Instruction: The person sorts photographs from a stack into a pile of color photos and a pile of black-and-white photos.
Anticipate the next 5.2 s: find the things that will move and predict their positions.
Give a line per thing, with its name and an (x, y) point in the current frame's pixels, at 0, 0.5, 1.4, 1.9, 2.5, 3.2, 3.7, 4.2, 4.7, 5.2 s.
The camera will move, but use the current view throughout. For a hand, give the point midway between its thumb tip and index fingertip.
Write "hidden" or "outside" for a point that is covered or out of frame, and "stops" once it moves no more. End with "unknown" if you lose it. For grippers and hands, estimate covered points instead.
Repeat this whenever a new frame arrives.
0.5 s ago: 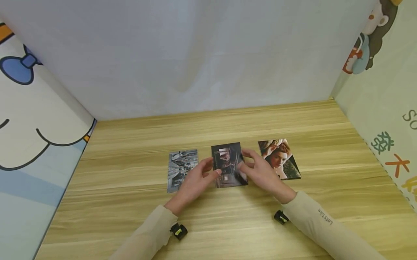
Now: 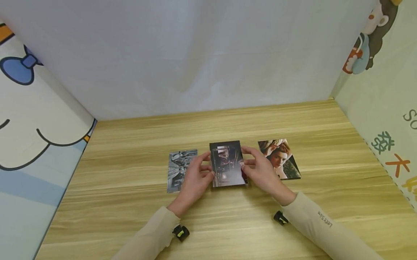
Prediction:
dark color photograph: (227, 163) (229, 157) (232, 153) (238, 152) (251, 152) (263, 152) (270, 152) (272, 152) (275, 153) (276, 153)
left hand: (209, 161) (209, 159) (212, 156) (218, 155) (229, 154) (241, 152) (247, 154) (250, 153) (252, 153) (253, 154)
right hand: (238, 155) (240, 151) (244, 147) (251, 146) (261, 147) (273, 145) (279, 146) (282, 145) stops

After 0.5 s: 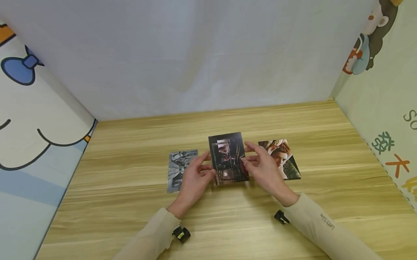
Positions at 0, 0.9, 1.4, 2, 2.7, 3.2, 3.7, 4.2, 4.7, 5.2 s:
dark color photograph: (229, 157) (232, 154) (238, 152) (251, 152) (263, 152) (270, 153) (272, 152) (275, 153) stops
left hand: (209, 159) (212, 156) (218, 155) (229, 154) (241, 153) (247, 154) (250, 153) (252, 154) (253, 155) (256, 155)
right hand: (240, 151) (244, 147) (251, 146) (261, 147) (273, 145) (279, 146) (282, 146) (284, 146) (285, 146) (286, 149)

